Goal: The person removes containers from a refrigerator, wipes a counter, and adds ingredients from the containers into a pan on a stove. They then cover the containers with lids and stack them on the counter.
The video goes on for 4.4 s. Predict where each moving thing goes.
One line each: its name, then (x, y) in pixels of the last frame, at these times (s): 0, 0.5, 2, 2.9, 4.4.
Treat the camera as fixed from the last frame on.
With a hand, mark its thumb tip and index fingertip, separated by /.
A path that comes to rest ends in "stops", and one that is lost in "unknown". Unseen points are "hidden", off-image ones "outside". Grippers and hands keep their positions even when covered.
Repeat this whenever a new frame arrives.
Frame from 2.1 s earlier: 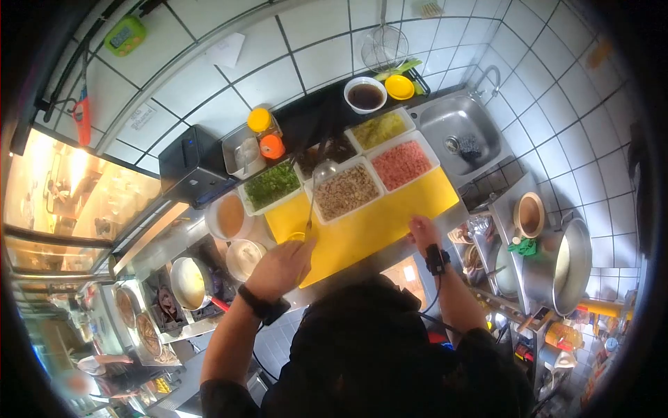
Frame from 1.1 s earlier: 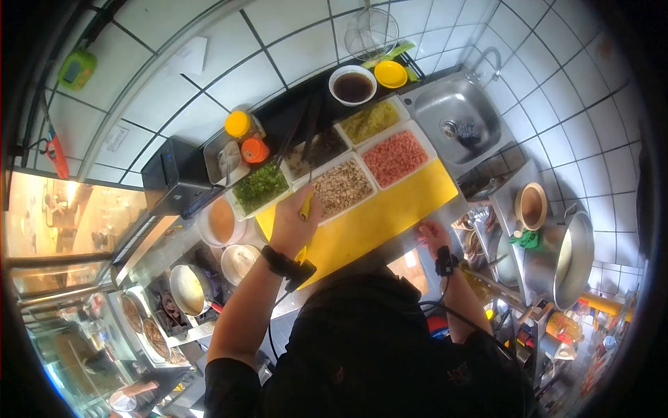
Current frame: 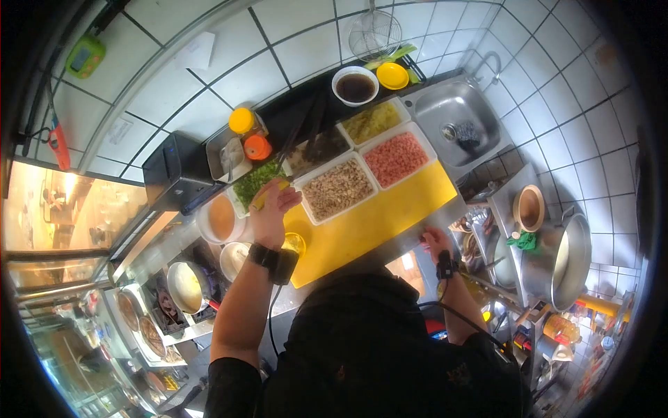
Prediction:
metal ladle with yellow handle: (287, 179) (275, 191) (197, 321) (291, 244) (306, 229)
left hand: (273, 186)/(281, 181) (250, 204)/(257, 194) (223, 353)/(217, 345) (286, 305)/(288, 288) (293, 267)/(293, 252)
right hand: (425, 233)/(425, 228) (423, 233)/(423, 229) (369, 271)/(374, 262) (400, 165)/(400, 149) (395, 150)/(394, 141)

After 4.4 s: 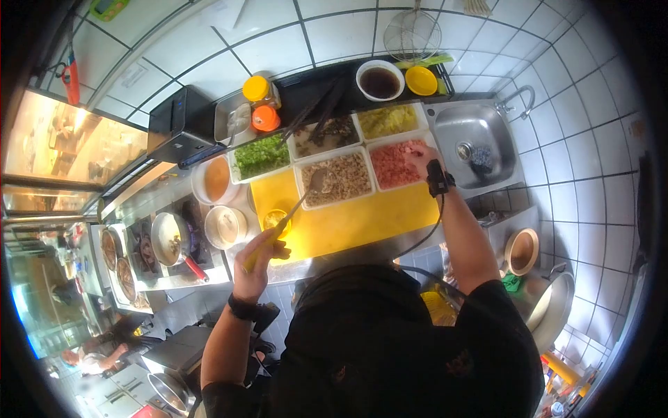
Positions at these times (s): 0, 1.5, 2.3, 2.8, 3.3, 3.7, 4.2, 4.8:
metal ladle with yellow handle: (292, 212) (285, 219) (269, 221) (146, 276) (153, 280) (171, 279) (170, 279) (178, 262)
left hand: (269, 247)/(274, 232) (274, 254)/(278, 239) (247, 246)/(254, 233) (147, 303)/(147, 290) (174, 313)/(164, 301) (191, 317)/(183, 305) (193, 313)/(184, 303) (180, 292)/(176, 279)
right hand: (405, 155)/(406, 146) (398, 157)/(399, 153) (397, 156)/(396, 156) (240, 221)/(242, 219) (153, 236)/(150, 232) (147, 237)/(147, 233) (158, 245)/(143, 235) (299, 224)/(298, 209)

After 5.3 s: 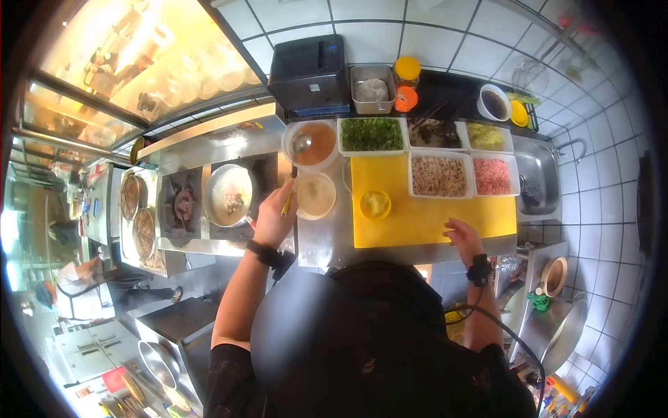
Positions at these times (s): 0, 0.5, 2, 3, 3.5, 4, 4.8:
metal ladle with yellow handle: (291, 178) (296, 172) (277, 173) (231, 187) (210, 234) (282, 233) (286, 233)
left hand: (294, 198)/(293, 181) (293, 181)/(294, 174) (282, 207)/(283, 189) (208, 204)/(217, 193) (222, 277)/(220, 260) (281, 278)/(283, 261) (286, 278)/(288, 257)
right hand: (451, 234)/(449, 220) (459, 245)/(459, 232) (445, 243)/(444, 228) (441, 244)/(442, 232) (365, 227)/(362, 218) (328, 204)/(330, 207) (328, 205)/(328, 209)

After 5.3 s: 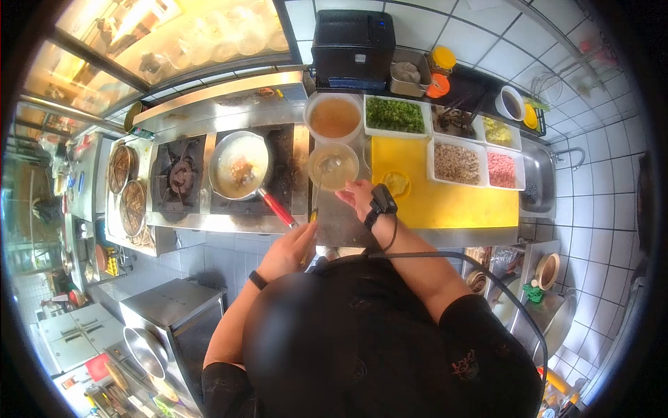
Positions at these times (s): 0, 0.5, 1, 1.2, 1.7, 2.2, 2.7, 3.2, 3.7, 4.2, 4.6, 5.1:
metal ladle with yellow handle: (315, 203) (323, 207) (317, 215) (306, 207) (368, 141) (416, 144) (387, 125) (368, 122) (349, 128) (252, 171) (235, 201) (239, 202)
left hand: (312, 246)/(316, 223) (314, 254)/(321, 231) (306, 253)/(313, 229) (293, 239)/(297, 222) (366, 163)/(371, 142) (430, 167)/(431, 149) (390, 117)/(394, 117) (366, 116)/(373, 116) (335, 123)/(344, 123) (214, 194)/(228, 181) (239, 236)/(237, 217) (247, 238)/(244, 218)
right hand: (348, 181)/(346, 184) (348, 181)/(346, 184) (348, 180)/(348, 183) (347, 181)/(347, 183) (405, 167)/(403, 163) (413, 152)/(419, 132) (421, 152)/(421, 132) (451, 173)/(449, 158) (492, 199)/(489, 190) (474, 207)/(470, 195) (453, 206)/(449, 196) (427, 205)/(425, 200)

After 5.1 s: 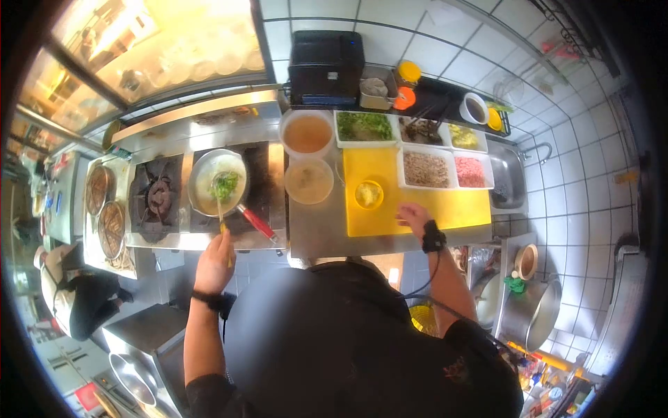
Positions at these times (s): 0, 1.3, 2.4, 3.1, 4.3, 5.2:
metal ladle with yellow handle: (220, 217) (250, 212) stops
left hand: (230, 251)/(227, 232) (326, 222)/(322, 211) (371, 185)/(362, 155) (368, 224)/(362, 213) unknown
right hand: (400, 210)/(398, 206) (446, 218)/(443, 219) (440, 315)/(438, 314) (488, 229)/(496, 215) (500, 221)/(512, 207) (492, 196)/(496, 191)

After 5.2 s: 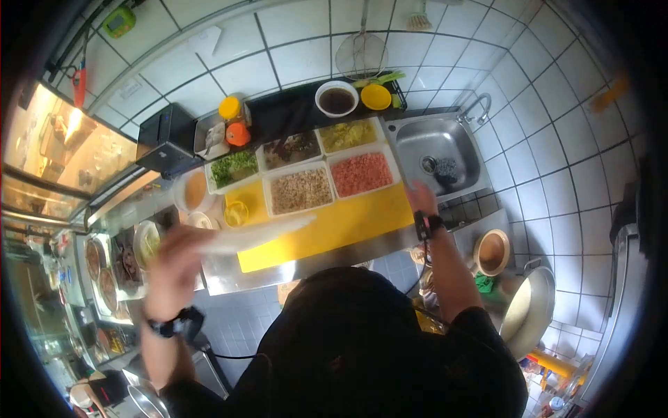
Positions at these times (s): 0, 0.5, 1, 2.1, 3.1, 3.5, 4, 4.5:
white container of diced pink meat: (361, 172) (378, 177) (384, 183) stops
white container of chopped brown food: (300, 190) (300, 190) (300, 190) (300, 190) (300, 190) (300, 190) (295, 209) (294, 224)
translucent white plastic lid: (256, 234) (288, 240) (297, 188) (297, 188) (298, 185) (298, 188) (294, 206) (293, 221)
translucent white plastic lid: (256, 234) (289, 240) (294, 184) (360, 231) (388, 182) stops
left hand: (199, 255)/(208, 241) (272, 253)/(280, 241) (288, 214)/(296, 195) (292, 217)/(290, 200) (285, 207)/(279, 190) (270, 204)/(267, 202) (266, 225)/(266, 228) (262, 220)/(260, 218)
right hand: (405, 191)/(414, 181) (410, 183)/(410, 177) (402, 197)/(405, 193) (390, 225)/(386, 226) (422, 196)/(430, 187) (353, 195)/(355, 184) (328, 207)/(331, 208) (320, 207)/(325, 205)

